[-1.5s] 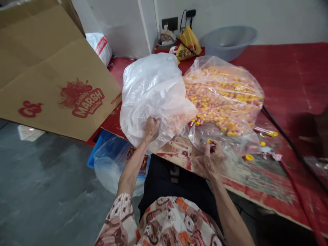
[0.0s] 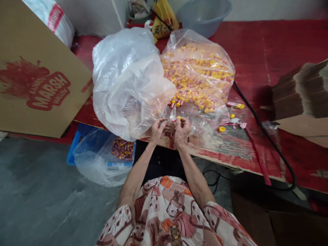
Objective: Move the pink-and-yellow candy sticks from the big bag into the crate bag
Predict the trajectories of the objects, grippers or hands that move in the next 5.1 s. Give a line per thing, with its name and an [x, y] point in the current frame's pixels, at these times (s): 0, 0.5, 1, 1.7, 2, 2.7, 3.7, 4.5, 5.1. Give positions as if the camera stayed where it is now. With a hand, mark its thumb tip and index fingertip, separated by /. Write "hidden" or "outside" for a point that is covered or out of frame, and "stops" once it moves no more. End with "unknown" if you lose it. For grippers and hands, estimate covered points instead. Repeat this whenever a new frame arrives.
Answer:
pink candy stick with yellow cap: [177, 119] [170, 124] [169, 124] [169, 124] [171, 127] [169, 128] [168, 133] [163, 133] [159, 133]
pink candy stick with yellow cap: hidden hidden hidden [177, 106] [183, 106] [183, 111] [176, 115] [177, 114] [177, 112]
left hand: [167, 120]/[165, 120] [167, 120]/[165, 122] [176, 121]/[177, 121] [175, 124]/[172, 124] [177, 123]/[175, 123] [173, 126]/[176, 125] [171, 128]/[171, 126] [134, 108]/[133, 108] [167, 117]/[162, 118]
right hand: [177, 117]/[174, 119] [179, 122]/[175, 122] [180, 103]/[178, 100] [180, 103]/[180, 105] [184, 105]/[187, 106] [184, 109]/[188, 110] [177, 115]/[178, 116] [178, 114]/[178, 115] [178, 110]/[178, 114]

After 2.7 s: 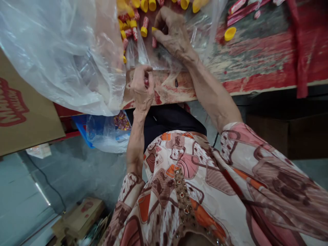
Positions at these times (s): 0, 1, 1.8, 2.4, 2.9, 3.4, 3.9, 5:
pink candy stick with yellow cap: [146, 81] [147, 87] [140, 91] [135, 93] hidden hidden hidden hidden
pink candy stick with yellow cap: [154, 37] [146, 53] [146, 50] [144, 46] [133, 69] [139, 74] stops
left hand: [150, 74]/[152, 70] [147, 79]/[147, 75] [89, 74]/[89, 75] [131, 65]/[131, 69] [128, 64]/[128, 71] [138, 68]/[136, 69] [138, 71]/[136, 73] [136, 65]/[133, 72]
right hand: [156, 32]/[160, 29] [149, 52]/[150, 53] [148, 48]/[149, 50] [140, 40]/[148, 49] [141, 61]/[145, 68] [144, 39]/[136, 25] [150, 42]/[141, 32] [143, 57]/[138, 58]

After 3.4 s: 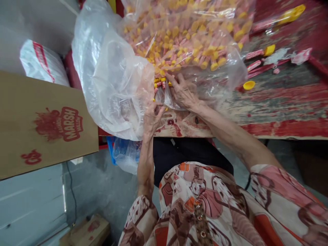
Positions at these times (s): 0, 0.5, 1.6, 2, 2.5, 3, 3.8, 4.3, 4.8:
pink candy stick with yellow cap: [164, 109] [163, 110] [163, 108] [167, 107] [163, 104] [159, 101] [166, 105] [163, 114] hidden
right hand: [171, 87]/[166, 77] [175, 87]/[169, 81] [169, 97]/[165, 97] [170, 97]/[164, 94] [169, 95]/[166, 94] [168, 94]/[165, 92] [180, 72]/[177, 69] [162, 97]/[162, 96] [167, 98]/[164, 95]

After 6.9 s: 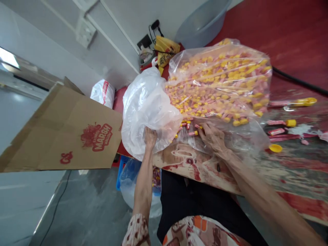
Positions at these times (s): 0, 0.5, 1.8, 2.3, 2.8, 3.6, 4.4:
pink candy stick with yellow cap: hidden hidden hidden hidden hidden [213, 120] [207, 127]
left hand: [154, 128]/[153, 125] [154, 135]/[154, 137] [189, 141]/[187, 142] unknown

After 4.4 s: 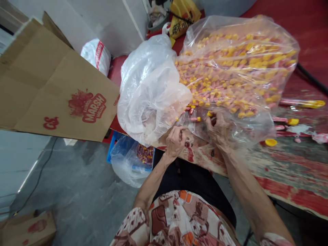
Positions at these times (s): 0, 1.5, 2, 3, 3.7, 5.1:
pink candy stick with yellow cap: [195, 119] [195, 119] [183, 126] [184, 123] [187, 128] hidden
pink candy stick with yellow cap: [210, 115] [207, 116] [194, 118] [195, 118] [195, 118] hidden
left hand: [182, 133]/[186, 130] [186, 126]/[185, 123] [182, 124]/[178, 125] [186, 122]/[184, 121] [188, 122]/[182, 126] [200, 120]/[200, 118]
right hand: [207, 116]/[206, 114] [209, 112]/[208, 116] [196, 121]/[193, 124] [207, 118]/[201, 116] [199, 121]/[200, 106] [215, 112]/[209, 109]

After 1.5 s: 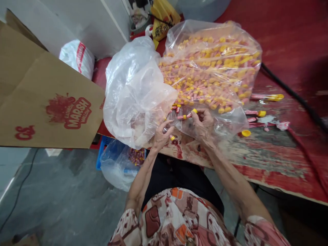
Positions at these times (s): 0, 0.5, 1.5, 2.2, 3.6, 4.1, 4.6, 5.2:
pink candy stick with yellow cap: [182, 118] [170, 125] [171, 122] [175, 127] hidden hidden [181, 130] [179, 130]
pink candy stick with yellow cap: [192, 113] [181, 117] [182, 117] [182, 117] hidden hidden hidden [180, 123]
left hand: [173, 125]/[172, 122] [170, 123]/[166, 124] [173, 121]/[171, 120] [175, 121]/[171, 125] [186, 118]/[186, 116] unknown
right hand: [192, 110]/[192, 114] [182, 119]/[180, 122] [192, 116]/[187, 114] [185, 119]/[186, 105] [199, 110]/[194, 107] [196, 108]/[193, 106] unknown

